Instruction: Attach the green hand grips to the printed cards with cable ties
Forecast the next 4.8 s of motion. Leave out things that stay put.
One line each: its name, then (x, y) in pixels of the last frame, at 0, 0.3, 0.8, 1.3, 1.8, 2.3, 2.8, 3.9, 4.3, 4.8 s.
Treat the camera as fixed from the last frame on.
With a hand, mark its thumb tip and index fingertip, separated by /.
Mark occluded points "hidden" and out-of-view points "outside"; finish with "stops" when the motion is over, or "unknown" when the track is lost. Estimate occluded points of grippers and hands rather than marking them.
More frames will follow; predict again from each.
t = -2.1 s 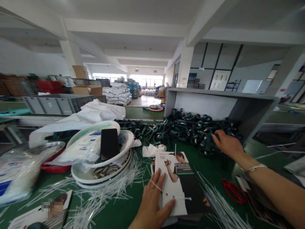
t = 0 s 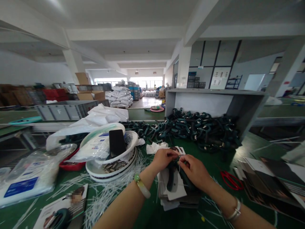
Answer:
white cable tie: (178, 156) (176, 160) (174, 159) (174, 159) (175, 162) (175, 162) (176, 162) (175, 167) (176, 169) hidden
left hand: (177, 157)/(180, 156) (174, 159)/(176, 154) (170, 152)/(170, 149) (174, 156)/(174, 156) (173, 160)/(177, 160) (172, 161)/(177, 161) (175, 162)/(176, 163) (173, 166)/(174, 163) (177, 167)/(175, 163) (158, 163)/(158, 165)
right hand: (181, 162)/(180, 164) (179, 164)/(178, 168) (177, 161)/(176, 165) (178, 164)/(177, 167) (176, 162)/(176, 166) (176, 163)/(175, 166) (174, 164)/(176, 166) (179, 176)/(176, 179) (181, 176)/(180, 180) (195, 188)/(186, 189)

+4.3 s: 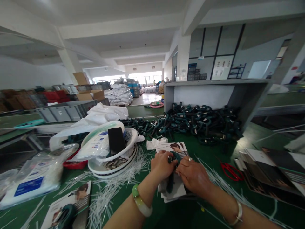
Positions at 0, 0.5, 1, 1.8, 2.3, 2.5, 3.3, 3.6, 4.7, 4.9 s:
green hand grip: (175, 168) (175, 168) (175, 167) (172, 166) (172, 163) (171, 162) (173, 163) (173, 161) (175, 164) (177, 164)
printed card: (179, 172) (176, 171) (175, 171) (174, 170) (174, 170) (174, 170) (174, 169) (174, 166) (179, 168) (180, 168)
red scissors: (230, 170) (230, 170) (230, 170) (230, 170) (230, 170) (230, 170) (230, 170) (230, 170) (224, 167) (223, 168)
white cable tie: hidden hidden (167, 176) (171, 173) (172, 175) (172, 176) (172, 169) (166, 171) hidden hidden
left hand: (176, 161)/(173, 157) (155, 159)/(156, 160) (166, 176)/(166, 172) (165, 177)/(170, 174) (166, 177)/(172, 176) (168, 177)/(172, 174) (167, 177)/(171, 172) (163, 178)/(164, 172) (170, 174)/(166, 173) (173, 171)/(172, 168)
right hand: (179, 170)/(178, 174) (192, 181)/(184, 182) (180, 178)/(179, 180) (173, 174)/(172, 165) (173, 181)/(169, 171) (171, 184)/(167, 171) (179, 163)/(178, 165) (174, 171)/(171, 175) (227, 169)/(224, 167) (228, 173)/(223, 171)

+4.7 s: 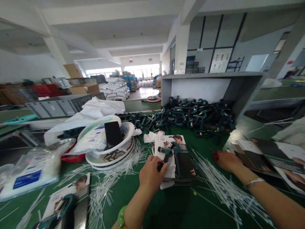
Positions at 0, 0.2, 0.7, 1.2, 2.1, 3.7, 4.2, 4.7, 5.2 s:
green hand grip: (171, 155) (172, 154) (174, 153) (173, 154) (171, 154) (170, 156) (125, 176) (40, 214) (40, 214)
printed card: (174, 158) (175, 158) (175, 158) (174, 158) (172, 157) (173, 160) (131, 177) (46, 212) (46, 212)
red scissors: (216, 156) (215, 157) (192, 163) (187, 160) (191, 166) (222, 166) hidden hidden hidden
white cable tie: hidden hidden hidden hidden hidden hidden hidden (203, 153) (199, 146)
left hand: (165, 164)/(162, 163) (168, 160)/(168, 157) (170, 155)/(171, 160) unknown
right hand: (219, 157)/(216, 156) (219, 162)/(215, 159) (201, 170)/(191, 158) (191, 159)/(185, 152) (193, 177)/(188, 165) (215, 158)/(215, 159) (208, 167)/(209, 168) (214, 162)/(213, 165) (201, 157)/(200, 158)

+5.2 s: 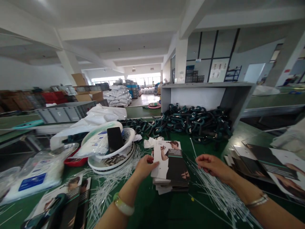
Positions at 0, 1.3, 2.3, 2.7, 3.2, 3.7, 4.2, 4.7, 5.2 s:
printed card: (170, 161) (164, 153) (167, 155) (171, 163) (177, 172) (162, 169) (151, 167) (156, 168) (173, 169)
white cable tie: (194, 151) (194, 156) (188, 163) (185, 169) (176, 167) (167, 166) (158, 165) hidden hidden
left hand: (159, 163)/(154, 161) (170, 163)/(157, 151) (172, 164)/(163, 153) (170, 167)/(165, 156) (163, 173)/(165, 161) (157, 170)/(162, 166) (151, 170)/(152, 162) (156, 170)/(158, 165) (164, 171)/(164, 159)
right hand: (196, 162)/(196, 162) (177, 152)/(178, 156) (172, 155)/(175, 162) (176, 165)/(172, 165) unknown

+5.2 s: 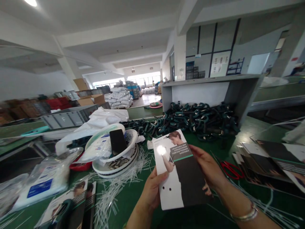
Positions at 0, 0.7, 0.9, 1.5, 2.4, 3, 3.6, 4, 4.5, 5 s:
printed card: (179, 170) (172, 162) (174, 161) (173, 161) (169, 166) (168, 166) (171, 167) (174, 163) (172, 162) (180, 153)
white cable tie: hidden hidden hidden (201, 153) (182, 159) (179, 159) (183, 165) (175, 163) (170, 150) (179, 156)
left hand: (169, 173)/(168, 161) (168, 161)/(161, 148) (169, 159)/(165, 150) (164, 165)/(160, 161) (163, 170)/(161, 161) (162, 169)/(160, 161) (169, 175)/(168, 168) (166, 175)/(167, 172) (168, 177)/(169, 169) (178, 154)/(178, 156)

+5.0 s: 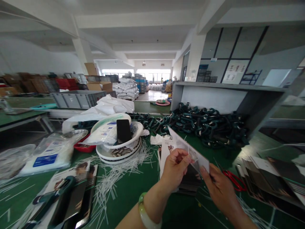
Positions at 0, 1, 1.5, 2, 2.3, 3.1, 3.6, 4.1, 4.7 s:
printed card: (190, 155) (177, 163) (181, 162) (180, 160) (180, 160) (178, 160) (180, 159) (180, 161) (177, 163)
white cable tie: (190, 157) (178, 160) (180, 172) (177, 170) stops
green hand grip: hidden hidden hidden hidden hidden (200, 135) (199, 155) (202, 161) (182, 148)
left hand: (192, 155)/(188, 157) (176, 164)/(174, 167) (166, 160)/(167, 162) (166, 164)/(167, 165) (169, 171)/(168, 163) (169, 175)/(167, 161) stops
right hand: (200, 169)/(195, 166) (195, 181)/(185, 170) (224, 172)/(225, 175) unknown

